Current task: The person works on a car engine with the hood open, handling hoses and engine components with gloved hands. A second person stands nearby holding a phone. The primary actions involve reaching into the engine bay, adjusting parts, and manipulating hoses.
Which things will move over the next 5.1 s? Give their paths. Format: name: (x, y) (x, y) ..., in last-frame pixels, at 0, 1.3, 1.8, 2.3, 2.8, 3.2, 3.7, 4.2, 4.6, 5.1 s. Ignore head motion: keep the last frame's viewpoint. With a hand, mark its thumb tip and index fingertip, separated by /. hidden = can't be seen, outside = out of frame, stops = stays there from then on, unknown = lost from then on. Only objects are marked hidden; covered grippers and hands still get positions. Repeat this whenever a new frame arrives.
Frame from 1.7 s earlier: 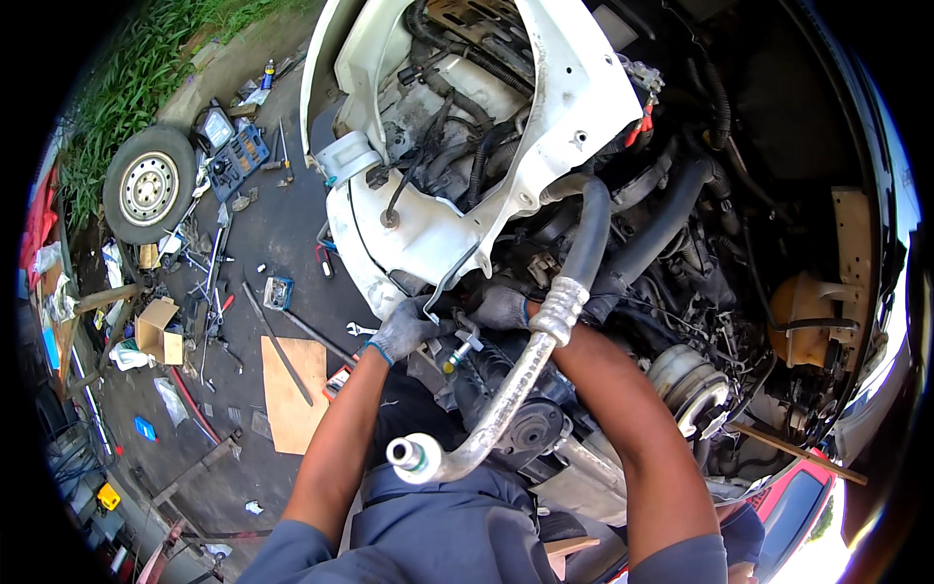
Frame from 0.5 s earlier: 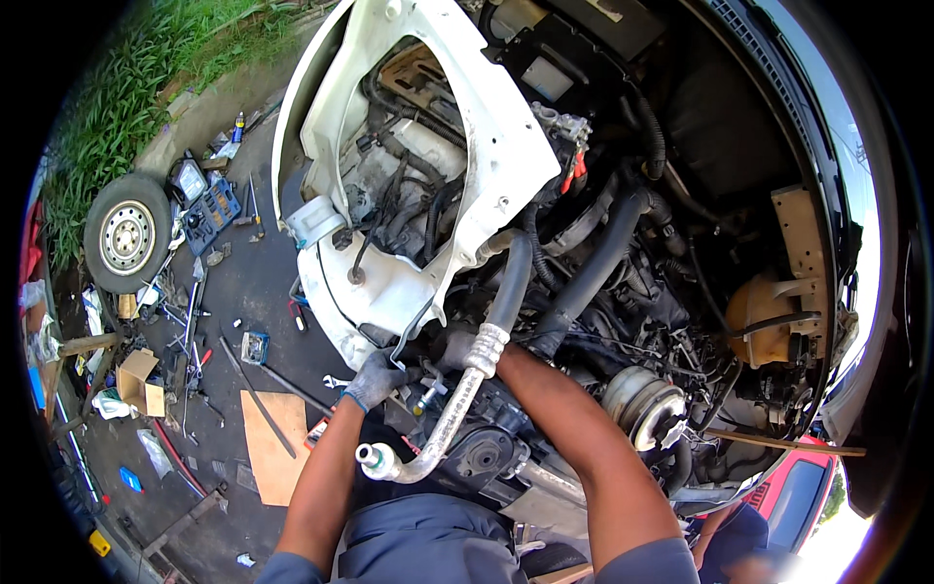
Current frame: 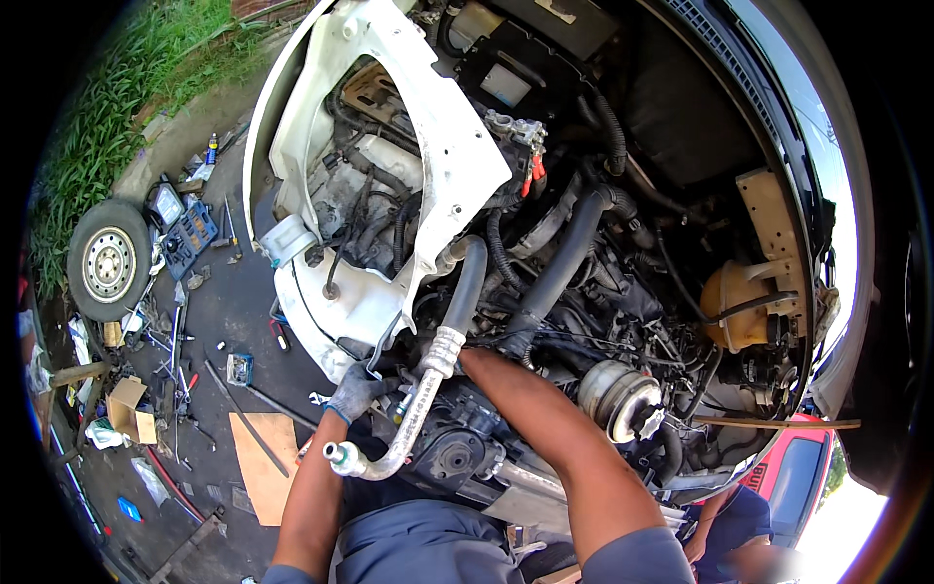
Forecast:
radiator and cooling fan assembly: (533, 493) (550, 483) (556, 477) (540, 477) (530, 468) (530, 477) stops
left hand: (393, 377)/(398, 364) (394, 372)/(401, 362) (402, 373)/(407, 365) (397, 372)/(400, 373) (394, 399)/(393, 374) (405, 404)/(397, 377) (399, 412)/(393, 390) (379, 427)/(383, 405) (404, 422)/(401, 380) (404, 411)/(386, 380)
right hand: (406, 377)/(385, 363) (413, 370)/(409, 367) (415, 369)/(420, 365) (415, 352)/(419, 365) (512, 489)/(560, 426) (492, 512)/(532, 455) (496, 509)/(532, 455) (499, 504)/(540, 447) stops

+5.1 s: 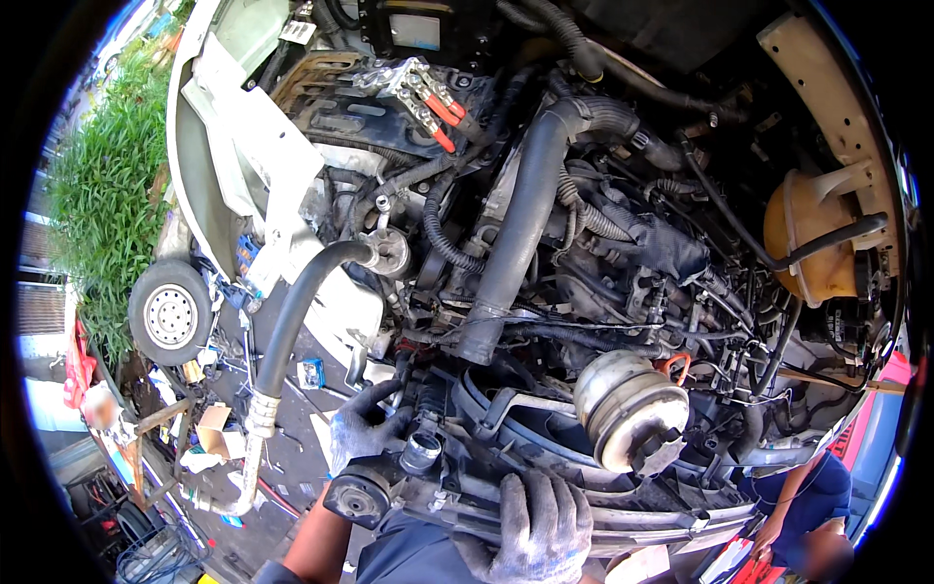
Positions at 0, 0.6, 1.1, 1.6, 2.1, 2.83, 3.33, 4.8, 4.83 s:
radiator and cooling fan assembly: (533, 489) (533, 491) (541, 483) (564, 480) (574, 481) (580, 487) (606, 457) (542, 507) (537, 509)
thin black cable with yellow-tipped connector: (566, 324) (566, 324) (566, 324) (566, 324) (566, 324) (530, 293) (523, 306) hidden hidden
left hand: (407, 413)/(391, 382) (399, 423)/(379, 400) (405, 419)/(406, 403) (395, 424)/(380, 386) (447, 468)/(421, 410) (453, 432)/(432, 384) (459, 410)/(460, 366) (457, 485)/(453, 421) (464, 482)/(461, 419)
right hand: (464, 531)/(517, 474) (467, 529)/(520, 471) (474, 524)/(525, 465) (476, 515)/(533, 465) (502, 525)/(547, 482) (512, 224)/(537, 224) (541, 352)/(556, 313) (338, 507)/(318, 490) (334, 498)/(311, 480)

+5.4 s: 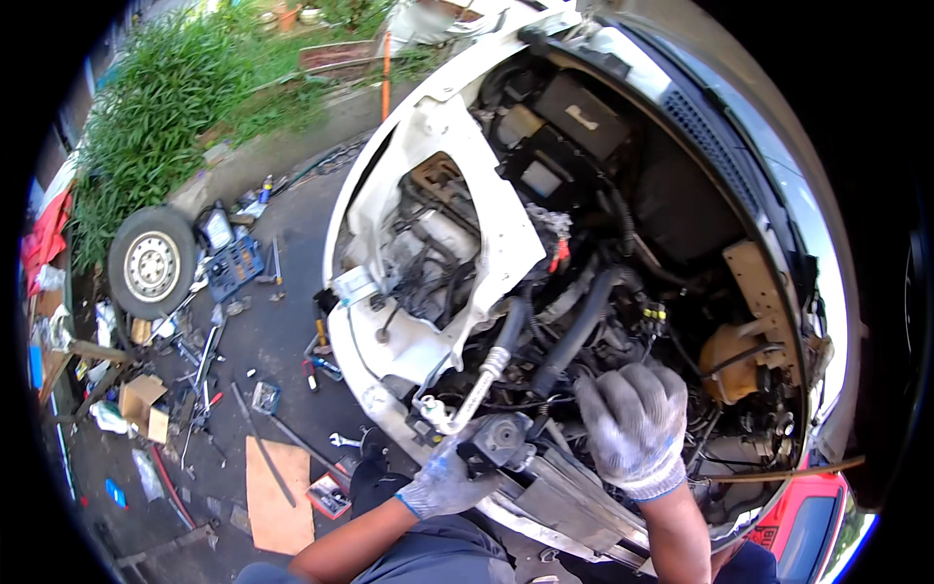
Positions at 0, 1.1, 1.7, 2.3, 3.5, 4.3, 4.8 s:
radiator and cooling fan assembly: (576, 493) (617, 517) (599, 508) (595, 492) (530, 501) stops
thin black cable with yellow-tipped connector: (562, 391) (599, 399) (598, 402) (392, 369) (293, 460) (351, 416) (377, 396)
left hand: (501, 476)/(514, 431) (435, 465)/(417, 457) (610, 413)/(605, 391) (254, 337)/(248, 278) (230, 409)/(244, 414) (312, 478)/(307, 474) (317, 380)/(324, 388)
right hand: (593, 415)/(587, 383) (548, 462)/(591, 423) (528, 473)/(552, 425) (532, 467)/(558, 430) (547, 481)/(554, 444) stops

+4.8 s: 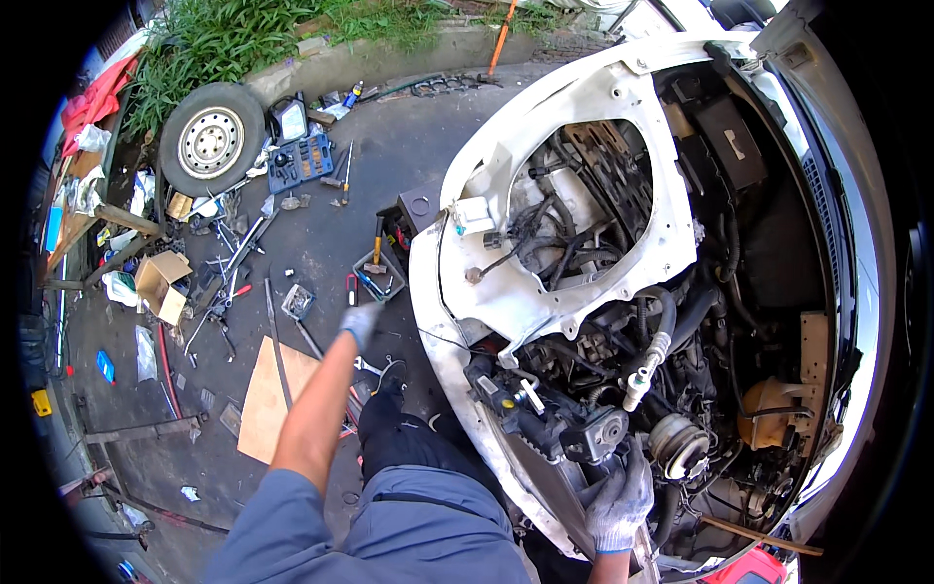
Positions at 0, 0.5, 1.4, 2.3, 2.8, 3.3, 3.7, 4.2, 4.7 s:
radiator and cooling fan assembly: (595, 489) (598, 484) (606, 494) (642, 559) (628, 528) (614, 524) (613, 518) (605, 503) (612, 481)
thin black cable with yellow-tipped connector: (435, 336) (439, 280) hidden hidden hidden hidden hidden hidden hidden
left hand: (379, 301)/(383, 311) (461, 340)/(454, 345) (423, 347)/(407, 341) (639, 557)/(661, 546) (662, 517)/(666, 506) (669, 511)/(672, 497) (671, 507)/(674, 491) (674, 495)/(677, 475) (672, 479)/(688, 467)
right hand: (615, 471)/(635, 440) (618, 468)/(633, 439) (616, 477)/(639, 449) (592, 568)/(604, 567) outside outside (610, 562)/(610, 559) (639, 576)/(633, 569) (600, 568)/(602, 563)

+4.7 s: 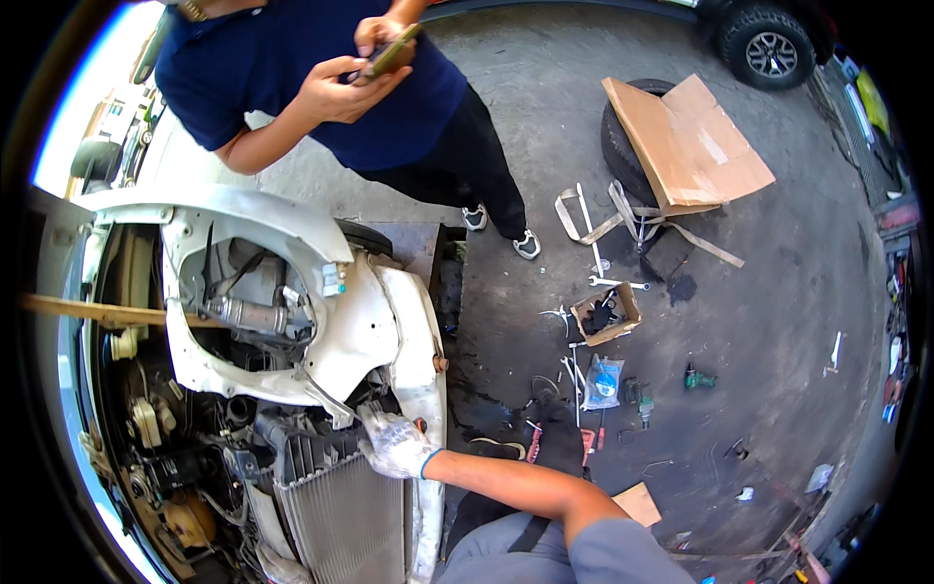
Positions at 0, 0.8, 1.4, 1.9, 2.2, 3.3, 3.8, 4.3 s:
radiator and cooling fan assembly: (328, 514) (334, 524) (285, 521) (286, 528) (289, 528) (279, 532) (285, 537) (321, 534)
thin black cable with dark connector: hidden hidden (351, 384) (312, 375) (313, 376) (409, 383) (414, 359) (421, 318)
left hand: (276, 551)/(259, 538) (275, 549)/(275, 545) (292, 540)/(274, 528) (305, 546)/(290, 541) (308, 545)/(291, 540) (288, 539)/(281, 536) (303, 544)/(287, 539) (304, 543)/(293, 542)
right hand: (364, 442)/(366, 406) (339, 373)/(337, 364) (305, 352)/(302, 337) (309, 361)/(305, 339) (311, 360)/(314, 344) (451, 366)/(451, 361) (465, 342)/(469, 348) (468, 251)/(468, 248)

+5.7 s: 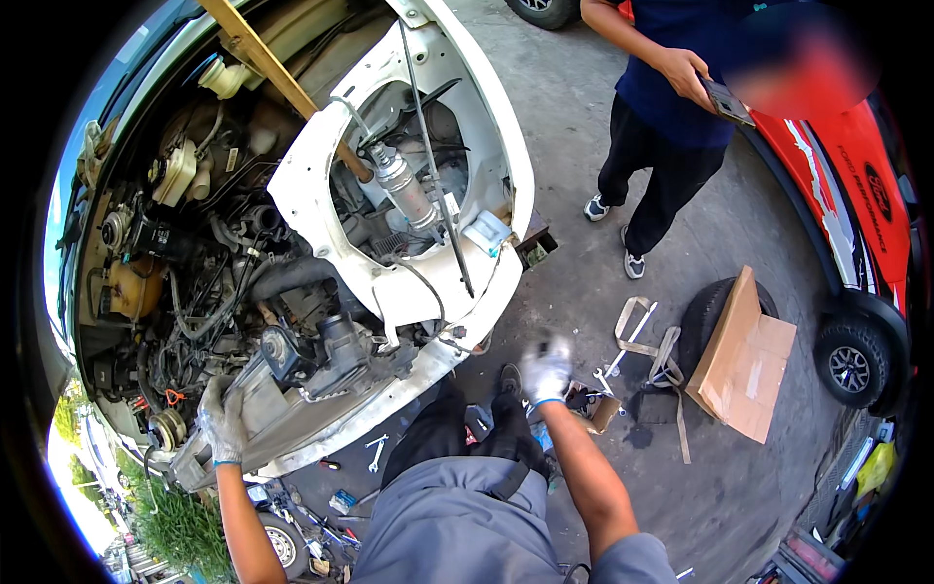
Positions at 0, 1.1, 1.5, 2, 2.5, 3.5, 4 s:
radiator and cooling fan assembly: (263, 401) (274, 401) (279, 406) (271, 408) (255, 394) (250, 399) (279, 414)
thin black cable with dark connector: (467, 347) (450, 328) (453, 331) (466, 331) hidden hidden hidden
left hand: (235, 391)/(231, 384) (244, 396)/(234, 386) (247, 409)/(237, 394) (263, 429)/(247, 412) (271, 445)/(252, 414) (271, 440)/(249, 419) (249, 424)/(246, 417)
right hand: (537, 342)/(546, 328) (434, 351)/(435, 339) (439, 356)/(443, 344) (443, 355)/(446, 348) (453, 351)/(455, 347) (470, 355)/(486, 347) (466, 345)/(458, 352)

